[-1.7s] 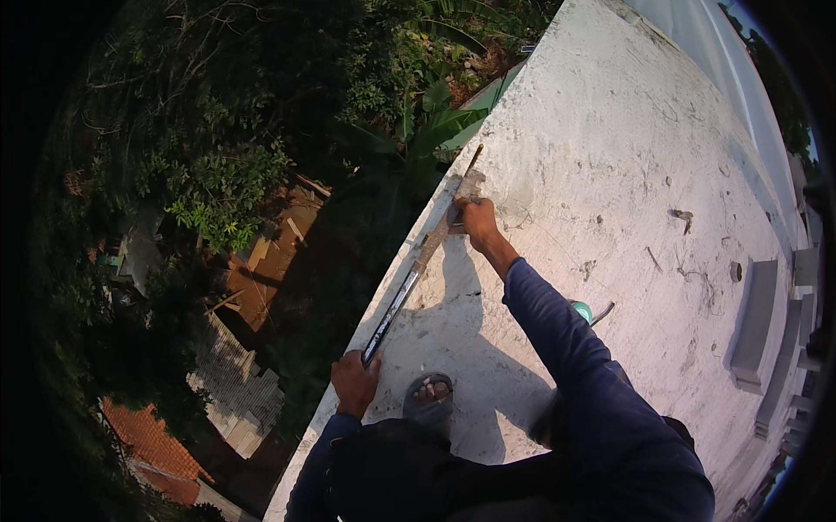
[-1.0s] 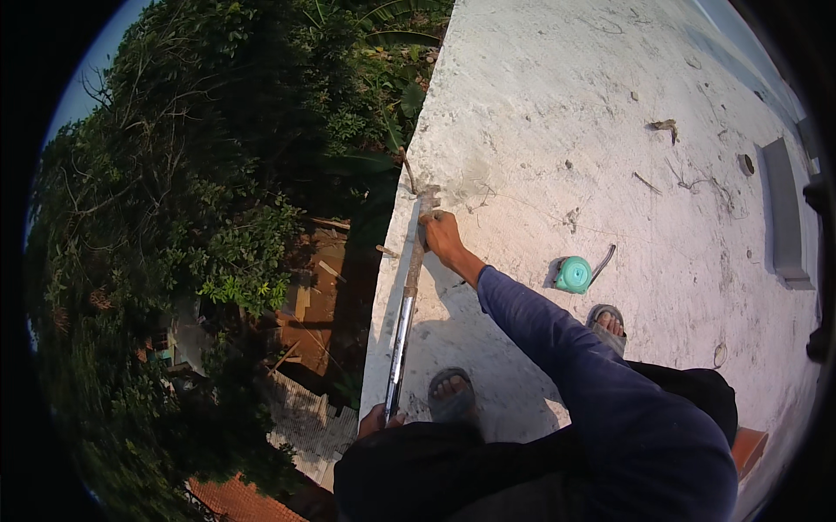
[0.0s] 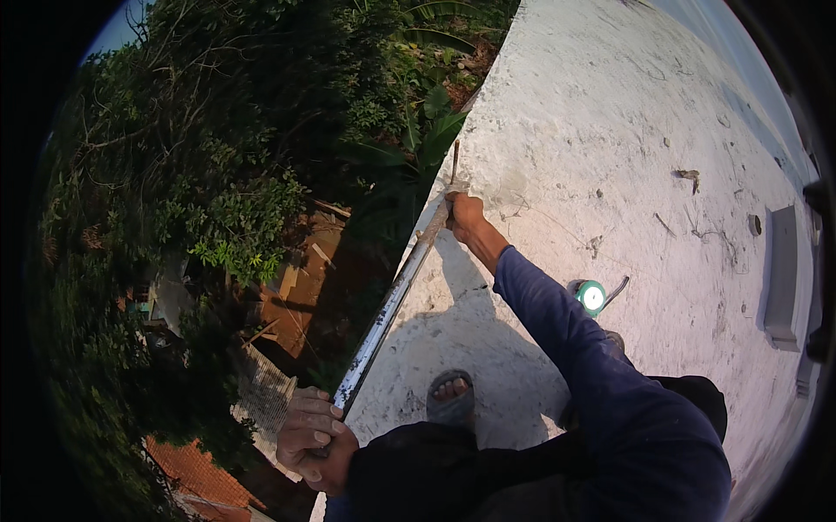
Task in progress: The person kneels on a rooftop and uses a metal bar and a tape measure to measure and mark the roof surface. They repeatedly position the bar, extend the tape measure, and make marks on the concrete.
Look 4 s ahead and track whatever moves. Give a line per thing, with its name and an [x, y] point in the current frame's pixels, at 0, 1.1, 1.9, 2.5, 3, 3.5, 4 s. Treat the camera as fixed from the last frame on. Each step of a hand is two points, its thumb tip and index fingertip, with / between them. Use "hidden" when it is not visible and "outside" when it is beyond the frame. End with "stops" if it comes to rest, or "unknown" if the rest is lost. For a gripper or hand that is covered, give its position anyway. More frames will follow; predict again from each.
metal rebar-bending bar with chrome handle: [406, 277] [401, 170] [433, 83] [350, 159] [378, 168] [514, 192] [489, 183]
left hand: [314, 462]/[320, 436] [105, 270]/[160, 286] outside outside/[278, 53] [176, 143]/[186, 168] [341, 136]/[348, 144] [412, 252]/[410, 241]
right hand: [446, 192]/[442, 196] [435, 127]/[442, 124] [444, 122]/[448, 127] [457, 153]/[445, 134] [462, 181]/[475, 176] [565, 235]/[578, 226] [539, 215]/[552, 199]

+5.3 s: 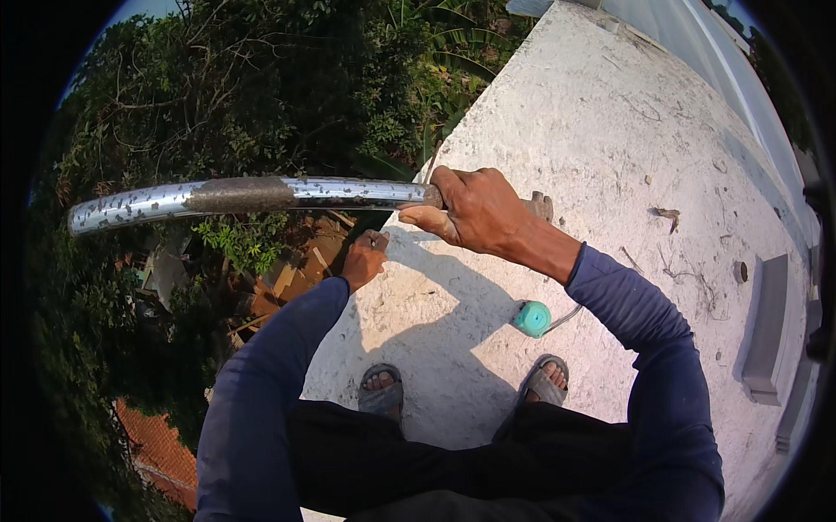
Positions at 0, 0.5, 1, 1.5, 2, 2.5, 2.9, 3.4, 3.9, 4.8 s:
metal rebar-bending bar with chrome handle: [366, 194] [396, 161] [411, 180] [423, 188] [477, 168] [525, 144] [512, 102] [362, 200] [342, 233] [343, 219]
left hand: [390, 258]/[385, 249] [388, 239]/[380, 244] [382, 239]/[377, 241] [384, 241]/[379, 242] [386, 246]/[381, 239] [388, 250]/[381, 246] [347, 216]/[352, 201] [230, 186]/[251, 169] [232, 283]/[228, 278] [250, 275]/[239, 274]
right hand: [429, 223]/[462, 206] [443, 197]/[471, 196] [452, 210]/[477, 204] [461, 215]/[487, 212] [500, 195]/[526, 214] [520, 185]/[543, 194] [489, 150]/[514, 164] [382, 210]/[382, 198] [363, 236]/[357, 231] [363, 221]/[354, 214]

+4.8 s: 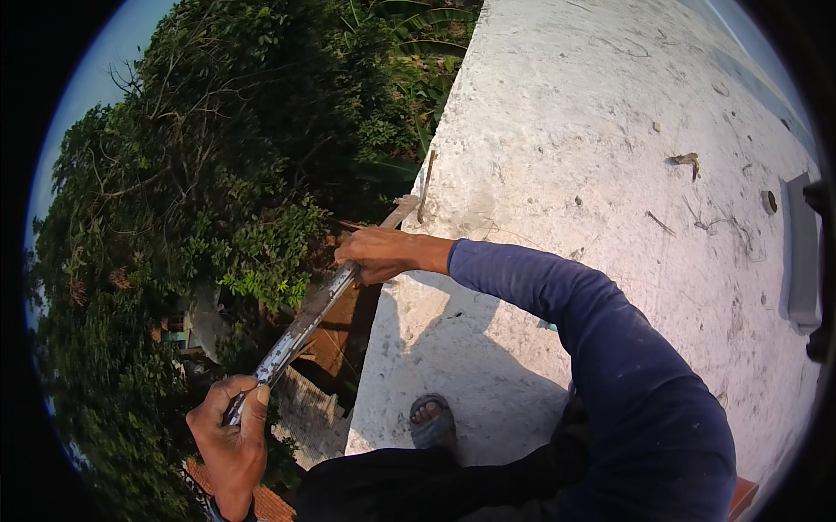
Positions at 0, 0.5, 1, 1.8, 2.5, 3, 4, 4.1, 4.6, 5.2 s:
metal rebar-bending bar with chrome handle: [337, 284] [334, 277] [348, 300] [363, 305] [350, 285] [382, 294] [388, 293] [388, 291] [383, 292] [368, 308]
left hand: [259, 388]/[249, 386] [248, 366]/[242, 366] [290, 401]/[282, 374] [334, 420]/[324, 396] [323, 446]/[326, 415] [333, 426]/[321, 398] [344, 443]/[335, 398] [344, 437]/[331, 385] [337, 417]/[325, 383] [319, 402]/[330, 405]
right hand: [364, 268]/[353, 263] [362, 266]/[351, 259] [377, 283]/[363, 274] [426, 251]/[421, 260] [369, 211]/[370, 214] [400, 228]/[399, 246] [403, 221]/[405, 239] [402, 221]/[404, 240] [398, 229]/[398, 245] [425, 242]/[414, 263]

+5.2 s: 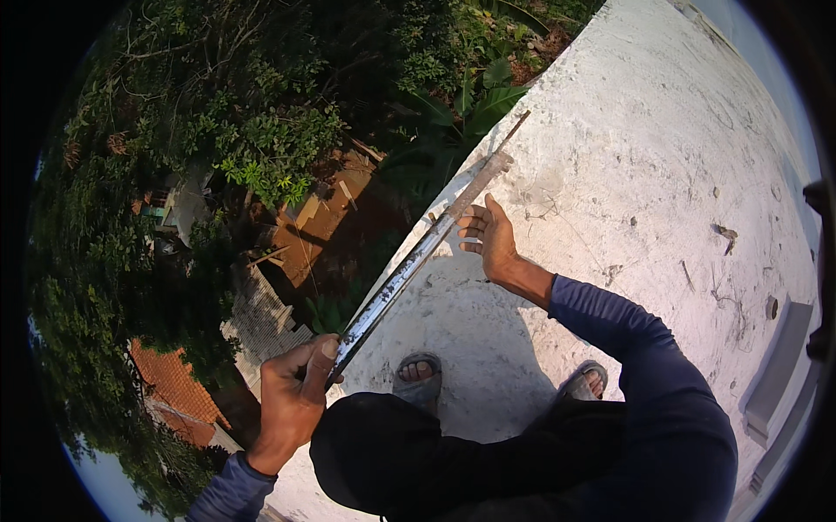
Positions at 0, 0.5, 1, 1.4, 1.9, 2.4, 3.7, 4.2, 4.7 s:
metal rebar-bending bar with chrome handle: [425, 248] [424, 247] [423, 248] [425, 259] [425, 246] [413, 244] [608, 186] [641, 185] [645, 196]
left hand: [334, 346]/[340, 348] [345, 363]/[339, 342] [351, 359]/[336, 340] [355, 352]/[348, 338] [364, 338]/[353, 320] [346, 357]/[333, 356] [524, 131]/[502, 123] [515, 200]/[489, 200] [515, 188]/[511, 188]
right hand: [488, 196]/[464, 212] [448, 208]/[444, 221] [404, 224]/[420, 221] [390, 208]/[417, 217] [388, 212]/[410, 216] [437, 251]/[432, 219] [659, 219]/[662, 216] [654, 216]/[662, 223] [659, 224]/[668, 228]

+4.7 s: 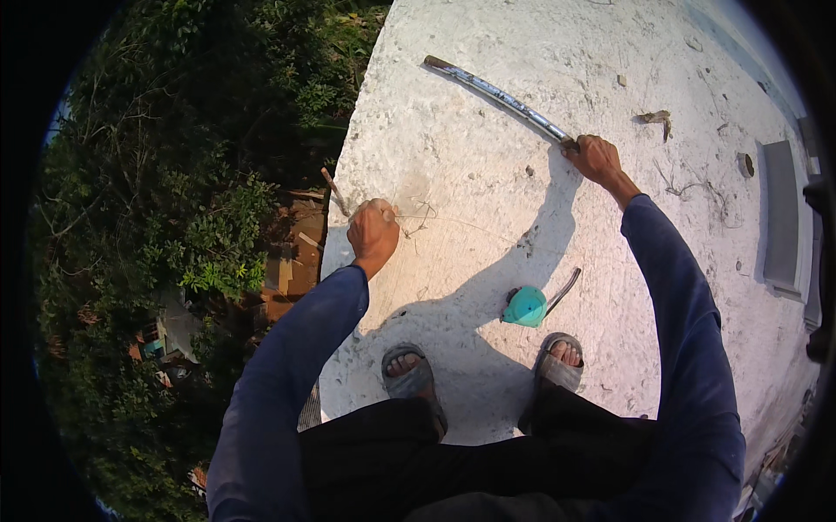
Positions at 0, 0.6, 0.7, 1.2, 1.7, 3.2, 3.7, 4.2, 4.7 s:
metal rebar-bending bar with chrome handle: [546, 127] [529, 116] [538, 121] [544, 130] stops
teal tape measure: [525, 305] [525, 305] [525, 305] [525, 305] [525, 305] [543, 299] [561, 314] [575, 309] [561, 319]
left hand: [389, 209]/[386, 211] [327, 193]/[327, 199] [325, 190]/[331, 203] [316, 175]/[316, 187] [314, 176]/[316, 188] [407, 211]/[410, 234] [572, 327]/[560, 291] [580, 312]/[576, 292] [549, 308]/[537, 306]
right hand: [568, 153]/[582, 151] [528, 147]/[526, 127] [515, 150]/[516, 136] [499, 168]/[498, 159] [494, 183]/[494, 174] [526, 290]/[517, 295] [614, 279]/[579, 269] [606, 290]/[564, 275] [571, 317]/[558, 292]

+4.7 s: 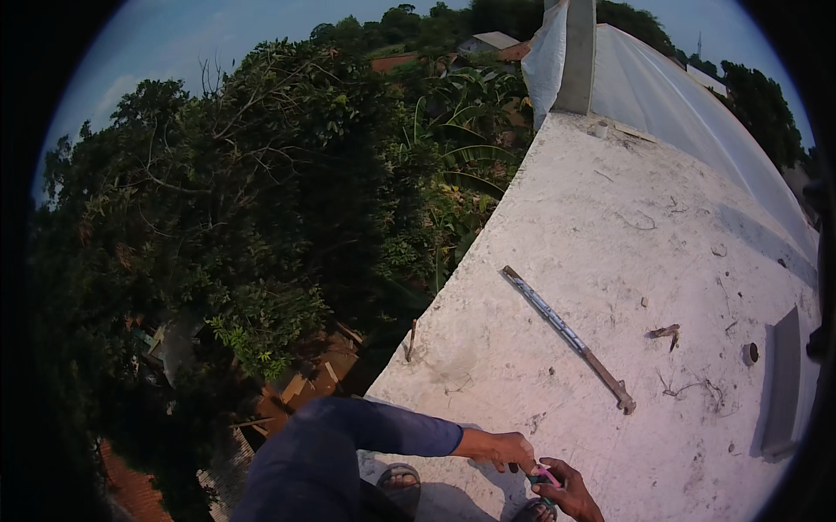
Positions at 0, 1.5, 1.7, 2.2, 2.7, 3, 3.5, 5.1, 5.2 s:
teal tape measure: [543, 478] hidden [566, 507] outside outside [585, 477] outside [560, 487] [560, 488]
left hand: [536, 468]/[527, 467] [531, 307]/[532, 318] [571, 392]/[565, 405] [594, 333]/[591, 351] [635, 357]/[633, 369] [629, 398]/[624, 410] [661, 310]/[653, 321] [412, 367]/[406, 363] [413, 364]/[406, 361]
right hand: [551, 472]/[547, 459] [541, 490]/[535, 487] [525, 479]/[518, 473] outside/[560, 518] outside [599, 464]/[589, 457] outside [574, 465]/[562, 472] [573, 466]/[563, 473]

